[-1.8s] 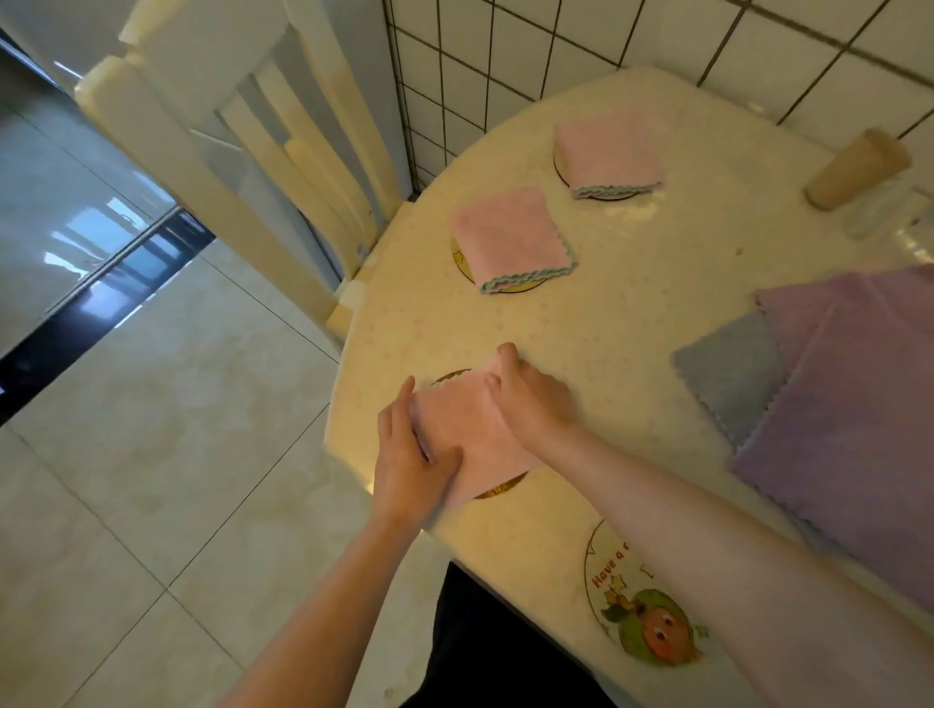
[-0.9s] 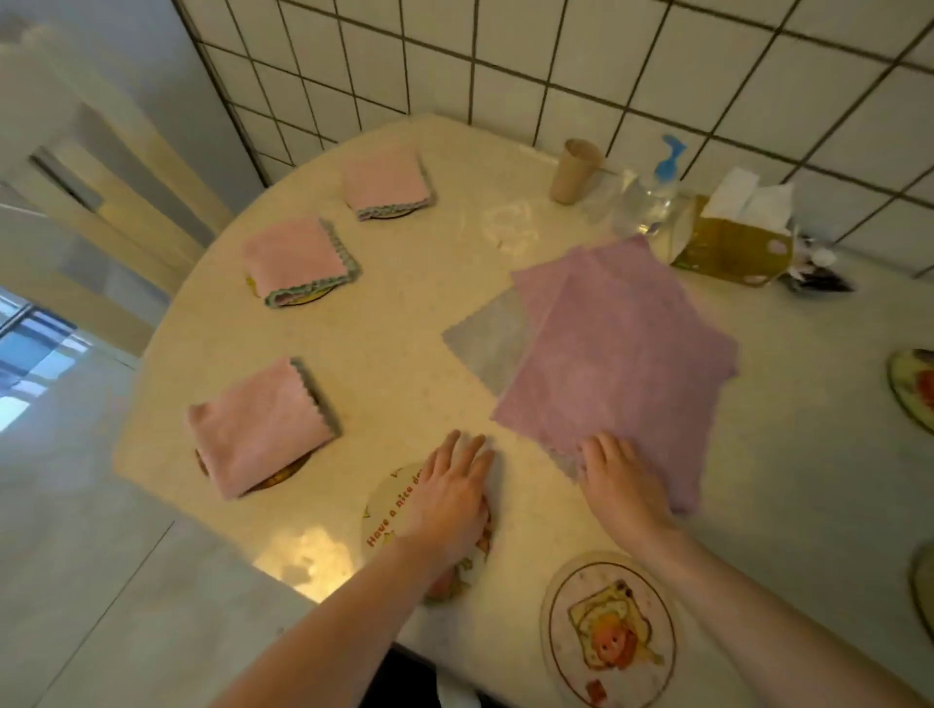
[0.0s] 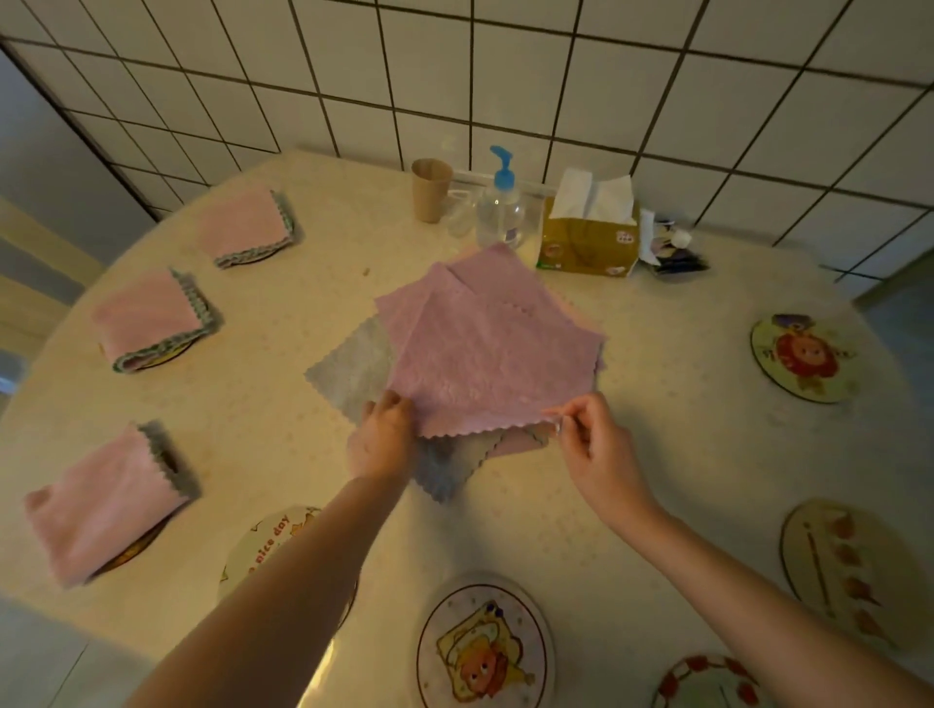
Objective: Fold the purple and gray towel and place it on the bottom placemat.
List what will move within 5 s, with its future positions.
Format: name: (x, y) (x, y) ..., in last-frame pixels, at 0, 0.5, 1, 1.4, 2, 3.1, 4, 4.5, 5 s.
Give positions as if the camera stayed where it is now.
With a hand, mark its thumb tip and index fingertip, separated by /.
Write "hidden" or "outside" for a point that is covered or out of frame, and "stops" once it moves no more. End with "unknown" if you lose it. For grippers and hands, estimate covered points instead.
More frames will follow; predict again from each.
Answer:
purple and gray towel: (489, 358) (459, 366) (430, 532) (434, 621) (448, 581) (447, 573) (442, 564) (424, 570) (439, 604)
left hand: (409, 420)/(414, 408) (345, 406)/(353, 384) (295, 661)/(310, 629) outside (318, 546)/(315, 567) (334, 604)/(313, 556) outside/(408, 645) outside/(469, 646) (446, 695)/(463, 674)
right hand: (560, 419)/(564, 422) (546, 448)/(537, 430) (525, 691)/(511, 683) outside (552, 579)/(552, 583) (562, 587)/(576, 563) outside/(507, 687) outside (522, 602)/(476, 595)

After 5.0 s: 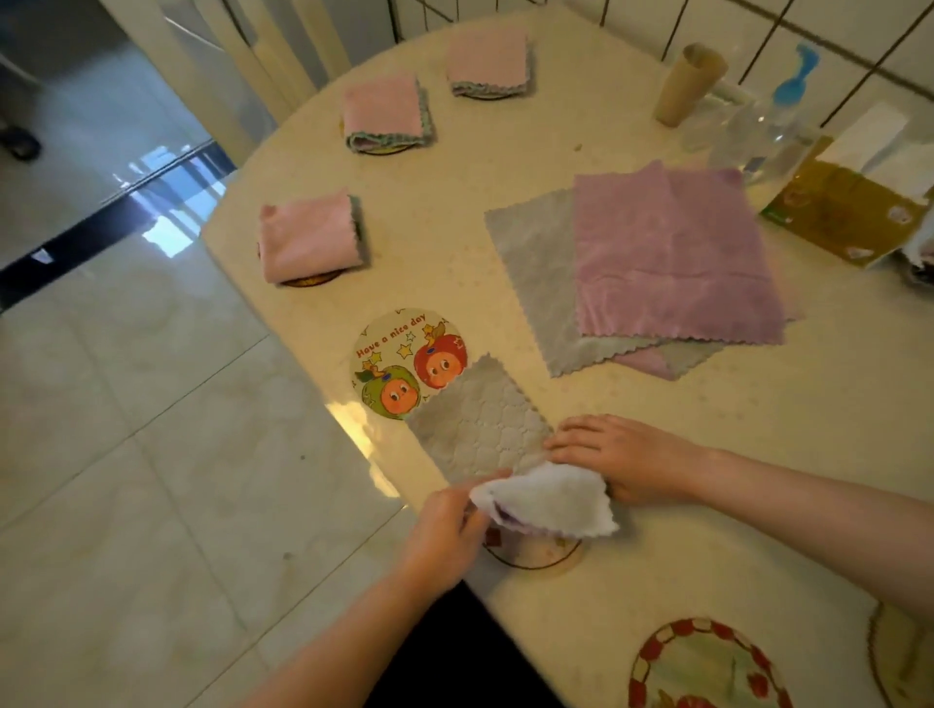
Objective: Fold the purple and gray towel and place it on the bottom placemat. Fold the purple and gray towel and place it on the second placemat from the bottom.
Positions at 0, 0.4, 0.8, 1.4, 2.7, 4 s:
purple and gray towel: (504, 453) (478, 429) (482, 432) (488, 434) (422, 370) (396, 355)
purple and gray towel: (674, 255) (674, 255) (674, 255) (674, 255) (674, 255) (671, 233)
left hand: (497, 497)/(517, 493) (449, 436)/(445, 418) (463, 467)/(445, 471) (467, 475)/(456, 481) (428, 357)/(433, 314) (617, 242)/(624, 250)
right hand: (587, 480)/(547, 454) (521, 412)/(543, 425) (520, 409)/(532, 412) (474, 373)/(490, 375) (525, 319)/(521, 312) (753, 323)/(753, 306)

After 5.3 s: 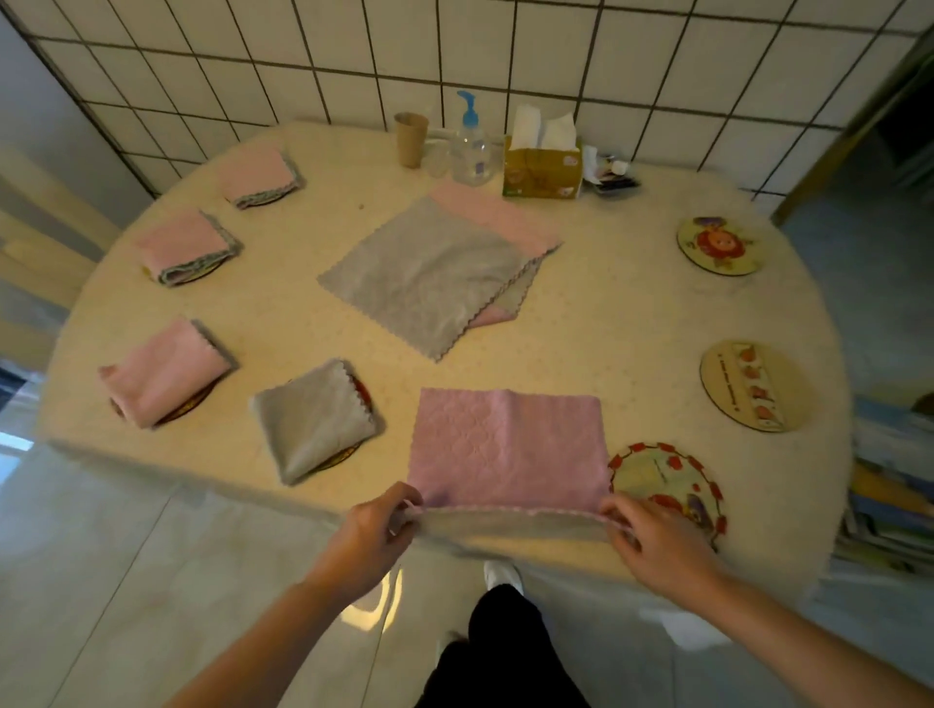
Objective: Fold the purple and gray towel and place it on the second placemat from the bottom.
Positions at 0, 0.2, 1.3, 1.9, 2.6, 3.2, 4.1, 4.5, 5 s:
purple and gray towel: (508, 455) (508, 459) (510, 447) (508, 447) (510, 404) (506, 406) (520, 456) (517, 464) (496, 433)
left hand: (415, 525)/(421, 511) (406, 460)/(402, 453) (429, 389)/(422, 389) (435, 394)/(427, 383) (481, 424)/(490, 392) (449, 454)/(444, 424) (569, 543)/(569, 507) (557, 527)/(544, 483) (469, 430)/(480, 454)
right hand: (606, 526)/(601, 520) (604, 460)/(609, 470) (597, 409)/(600, 401) (584, 405)/(589, 397) (580, 439)/(557, 402) (586, 486)/(555, 454) (601, 500)/(583, 488) (619, 470)/(560, 471) (527, 408)/(545, 417)

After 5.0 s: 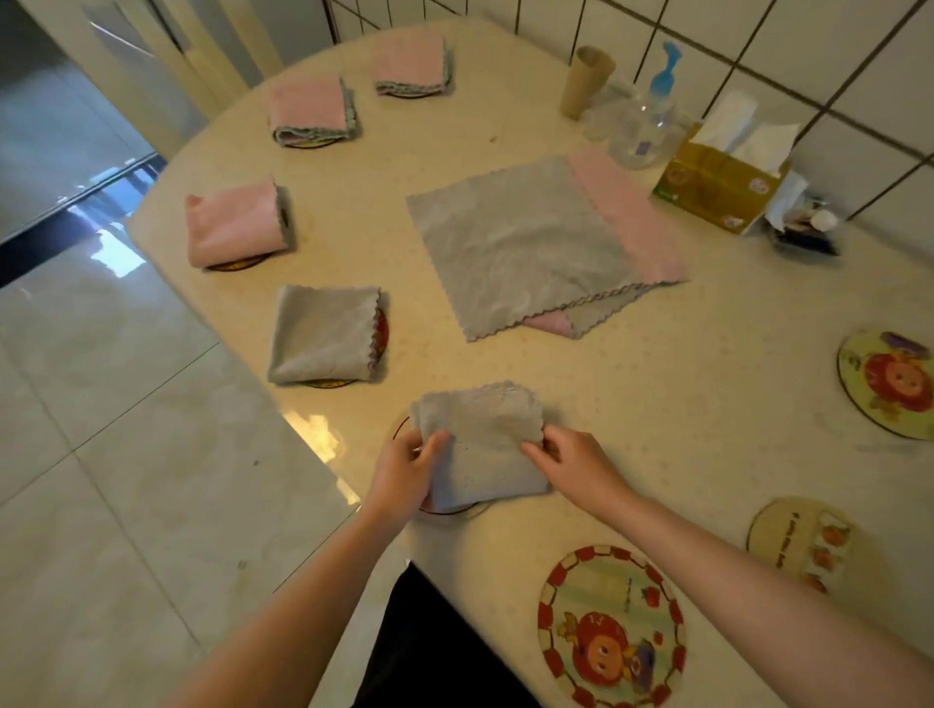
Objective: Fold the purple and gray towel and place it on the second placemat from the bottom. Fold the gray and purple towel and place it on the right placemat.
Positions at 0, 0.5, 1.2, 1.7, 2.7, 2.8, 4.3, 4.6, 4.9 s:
purple and gray towel: (483, 445) (474, 443) (470, 441) (467, 431) (444, 467) (447, 465) (442, 447) stops
gray and purple towel: (518, 244) (518, 244) (518, 244) (518, 244) (518, 244) (518, 244) (529, 173) (627, 168) (716, 311)
left hand: (447, 431)/(445, 460) (432, 443)/(436, 446) (424, 445)/(411, 440) (438, 399)/(427, 403) (390, 457)/(394, 431) (391, 452)/(393, 430) (460, 185)/(473, 174) (531, 166)/(549, 153) (579, 320)/(594, 304)
right hand: (521, 443)/(537, 462) (508, 418)/(514, 432) (515, 409)/(528, 411) (502, 442)/(508, 448) (495, 468)/(504, 464) (499, 467)/(507, 465) (592, 193)/(595, 205) (733, 160)/(723, 174) (844, 379)/(825, 381)

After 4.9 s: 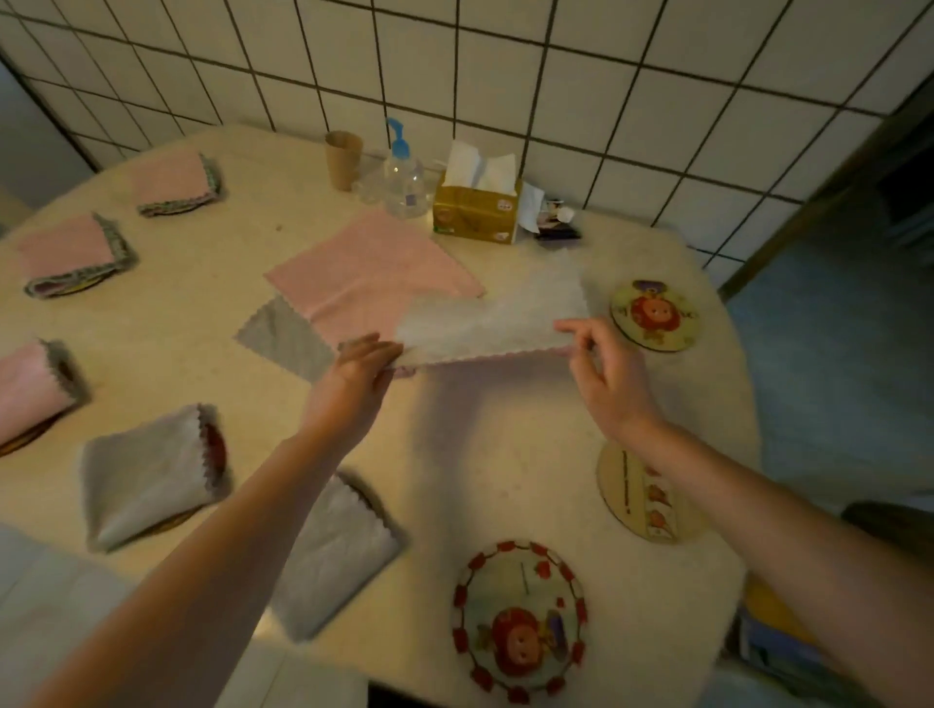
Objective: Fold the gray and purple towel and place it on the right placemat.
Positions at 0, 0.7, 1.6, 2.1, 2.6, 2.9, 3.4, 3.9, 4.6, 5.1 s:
gray and purple towel: (489, 321) (551, 514) (537, 457) (534, 457) (528, 443) (516, 404) (507, 401) (509, 401) (541, 515) (525, 498)
left hand: (387, 369)/(396, 350) (456, 617)/(468, 594) (442, 412)/(443, 423) (438, 418)/(435, 407) (433, 402)/(431, 400) (422, 365)/(415, 349) (484, 472)/(491, 441) (454, 469)/(452, 429) (530, 572)/(537, 534) (527, 547)/(525, 538)
right hand: (573, 344)/(569, 349) (665, 626)/(668, 628) (633, 422)/(631, 428) (623, 411)/(626, 417) (601, 407)/(612, 410) (602, 380)/(600, 358) (606, 496)/(564, 456) (596, 476)/(567, 450) (625, 523)/(565, 496) (593, 520)/(553, 504)

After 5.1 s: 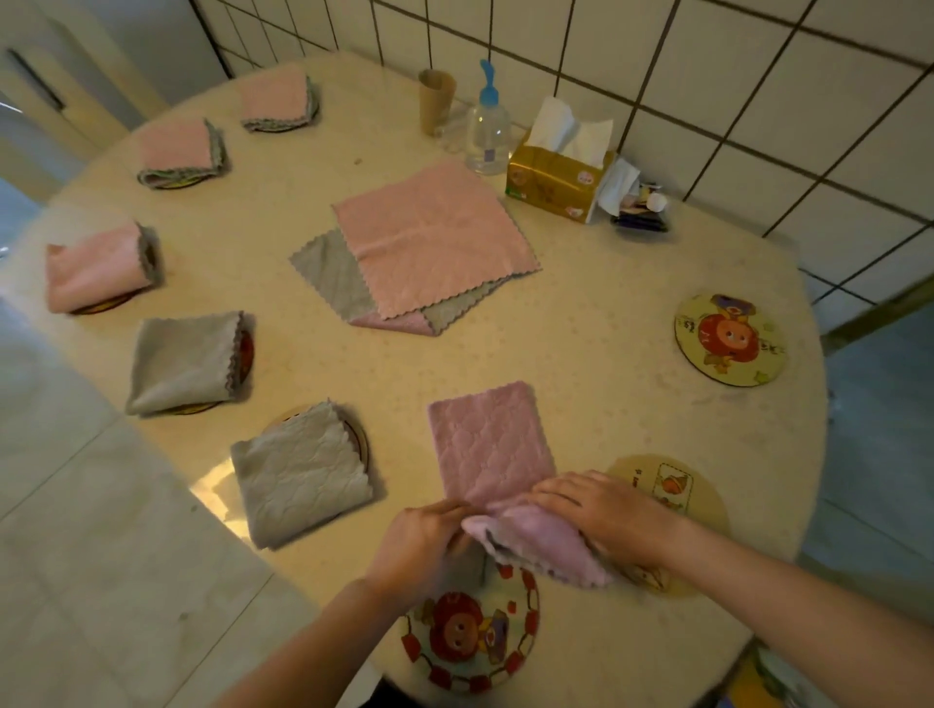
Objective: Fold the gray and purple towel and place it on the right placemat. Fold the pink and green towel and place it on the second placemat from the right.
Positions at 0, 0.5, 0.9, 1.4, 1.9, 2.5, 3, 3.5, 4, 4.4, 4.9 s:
gray and purple towel: (504, 482) (486, 443) (488, 442) (488, 443) (484, 451) (475, 585) (495, 587) (495, 587) (495, 587) hidden hidden
pink and green towel: (433, 236) (433, 236) (433, 236) (433, 236) (433, 236) (433, 236) (433, 236) (433, 236) (433, 236) (428, 227) (420, 192)
left hand: (482, 529)/(488, 519) (440, 444)/(446, 465) (438, 441)/(433, 452) (443, 399)/(422, 395) (441, 415)/(429, 417) (419, 578)/(406, 562) (395, 572)/(393, 560) (384, 406)/(394, 391) (345, 285)/(366, 259) (360, 282)/(384, 255) (358, 188)/(372, 176)
right hand: (567, 527)/(530, 497) (526, 437)/(536, 450) (530, 429)/(540, 446) (513, 459)/(545, 448) (527, 464)/(537, 466) (542, 620)/(543, 600) (566, 629)/(569, 612) (505, 428)/(500, 419) (386, 307)/(395, 304) (357, 301)/(386, 293) (436, 199)/(435, 197)

